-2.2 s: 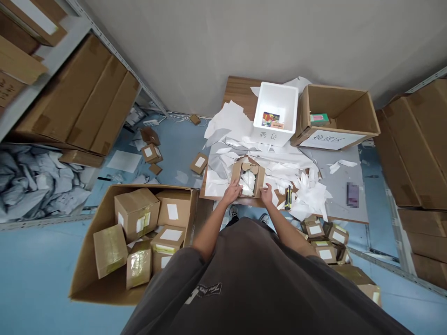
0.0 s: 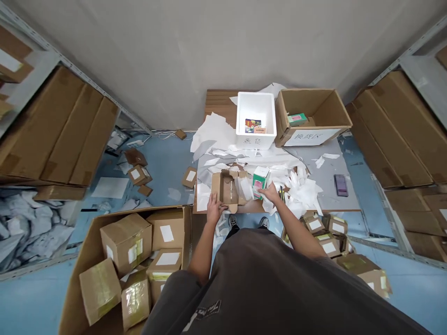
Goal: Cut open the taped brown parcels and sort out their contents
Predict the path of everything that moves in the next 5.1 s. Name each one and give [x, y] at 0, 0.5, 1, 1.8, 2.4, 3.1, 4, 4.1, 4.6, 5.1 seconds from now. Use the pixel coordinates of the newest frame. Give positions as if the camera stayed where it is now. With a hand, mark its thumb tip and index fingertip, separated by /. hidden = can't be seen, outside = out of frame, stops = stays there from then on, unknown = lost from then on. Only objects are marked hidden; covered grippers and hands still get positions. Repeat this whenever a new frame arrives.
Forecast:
green and pink product box: [261, 184] [264, 191] stops
left hand: [225, 207]/[224, 206] [249, 200]/[250, 190] [267, 197]/[268, 187] [261, 190]/[267, 184] [264, 194]/[268, 184] [267, 199]/[269, 184] stops
right hand: [257, 189]/[260, 179] [262, 198]/[261, 189] [266, 201]/[267, 185] [264, 198]/[265, 184] [269, 194]/[263, 186] [269, 195]/[269, 187] [270, 195]/[268, 188] [269, 197]/[265, 189] [272, 199]/[266, 190] [270, 196]/[266, 185]

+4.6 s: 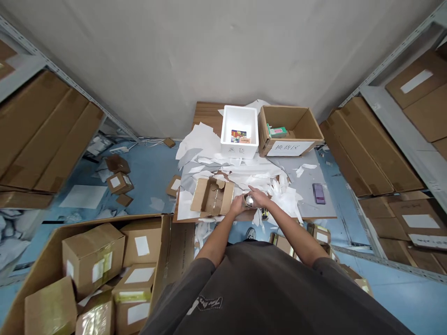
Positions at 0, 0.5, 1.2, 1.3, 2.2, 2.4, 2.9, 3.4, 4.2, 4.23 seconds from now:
cream tumbler with silver lid: [249, 200] [246, 196] [257, 178] [255, 179] [261, 168] stops
right hand: [253, 205]/[247, 197] [251, 203]/[247, 192] [259, 179]/[258, 167] [256, 177]/[255, 164] [254, 182]/[264, 155] [254, 184]/[264, 156] [254, 183]/[266, 155] stops

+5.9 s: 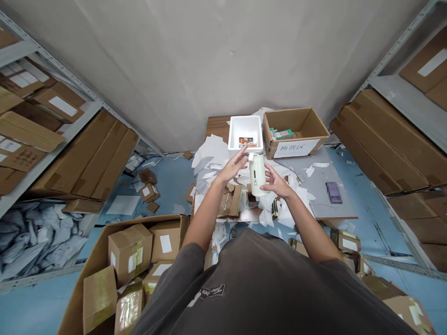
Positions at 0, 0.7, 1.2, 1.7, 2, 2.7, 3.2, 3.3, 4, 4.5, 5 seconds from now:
green and pink product box: [251, 198] [254, 201] [254, 202] [258, 200] [256, 201] [254, 197] [255, 198] [256, 199] [255, 200] [255, 196] [254, 185]
cream tumbler with silver lid: [257, 174] [253, 189] [251, 189] [256, 194] [255, 198] hidden hidden hidden hidden hidden hidden
left hand: [249, 161]/[250, 149] [255, 187]/[254, 176] [254, 189]/[252, 179] [258, 198]/[258, 186] [260, 201]/[255, 192] [254, 199]/[252, 190] [251, 203]/[255, 197] [252, 202]/[255, 197] [251, 203]/[254, 198] [256, 201]/[250, 189] unknown
right hand: [259, 188]/[261, 161] [255, 200]/[258, 194] [257, 198]/[259, 196] [263, 197]/[265, 199] [264, 199]/[266, 200] [257, 202]/[258, 196] [259, 201]/[258, 198] [259, 201]/[258, 198] [259, 203]/[257, 197] [255, 201]/[257, 190] [255, 191]/[256, 181]

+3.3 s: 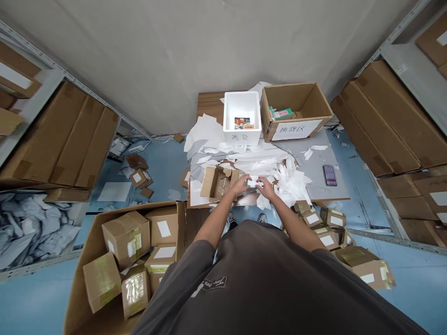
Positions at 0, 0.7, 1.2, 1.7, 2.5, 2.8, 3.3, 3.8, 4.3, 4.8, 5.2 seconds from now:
small opened cardboard box: [219, 183] [219, 183] [219, 183] [219, 183] [219, 183] [219, 183] [219, 183] [220, 186] [221, 187] [299, 180] [407, 273]
green and pink product box: [253, 183] [253, 184] [252, 180] [251, 169] [278, 111] [285, 105] [294, 114] stops
left hand: [250, 187]/[252, 181] [249, 187]/[252, 183] [253, 185]/[247, 173] unknown
right hand: [257, 186]/[255, 183] [256, 187]/[254, 182] [252, 185]/[254, 174] [252, 176]/[253, 165] [281, 118]/[284, 110] [290, 109]/[292, 103] [271, 125]/[272, 118] [216, 183]/[216, 177] [225, 204]/[226, 203] [294, 203]/[295, 206] [388, 279]/[392, 279]

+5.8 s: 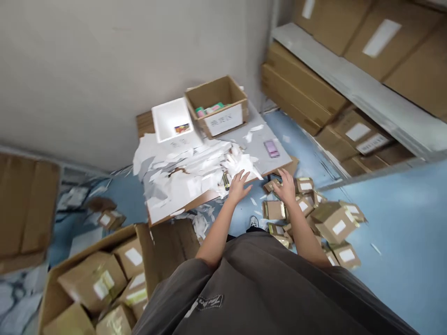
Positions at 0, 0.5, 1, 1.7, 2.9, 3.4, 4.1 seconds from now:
small brown parcel with shiny tape: [115, 323] [115, 323] [115, 323] [121, 325] outside [116, 328] [106, 269]
left hand: [250, 185]/[250, 173] [159, 244]/[145, 238] [131, 328]/outside [140, 320]/[121, 334] outside [132, 332]/outside [118, 279]/[94, 273]
right hand: [273, 182]/[277, 170] [169, 218]/[159, 208] [109, 304]/[85, 311] [136, 305]/[121, 318] [123, 314]/outside [128, 302]/[100, 325] [129, 256]/[102, 254]

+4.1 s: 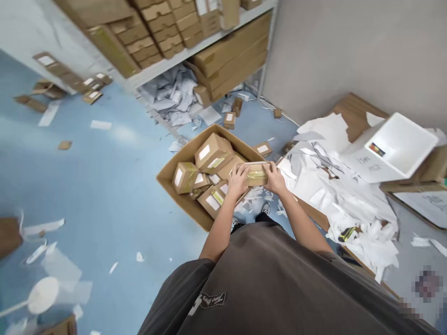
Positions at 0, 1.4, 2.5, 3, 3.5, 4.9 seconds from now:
small brown parcel with shiny tape: [255, 174] [339, 193] [355, 192] [342, 194] [353, 193] [344, 182]
left hand: [247, 185]/[250, 166] [317, 203]/[332, 191] [339, 199]/[349, 188] [334, 192]/[339, 180] [346, 189]/[346, 182] [334, 184]/[346, 168]
right hand: [265, 184]/[263, 163] [334, 200]/[343, 206] [350, 208]/[354, 197] [350, 199]/[355, 190] [358, 197]/[357, 191] [351, 217]/[355, 210]

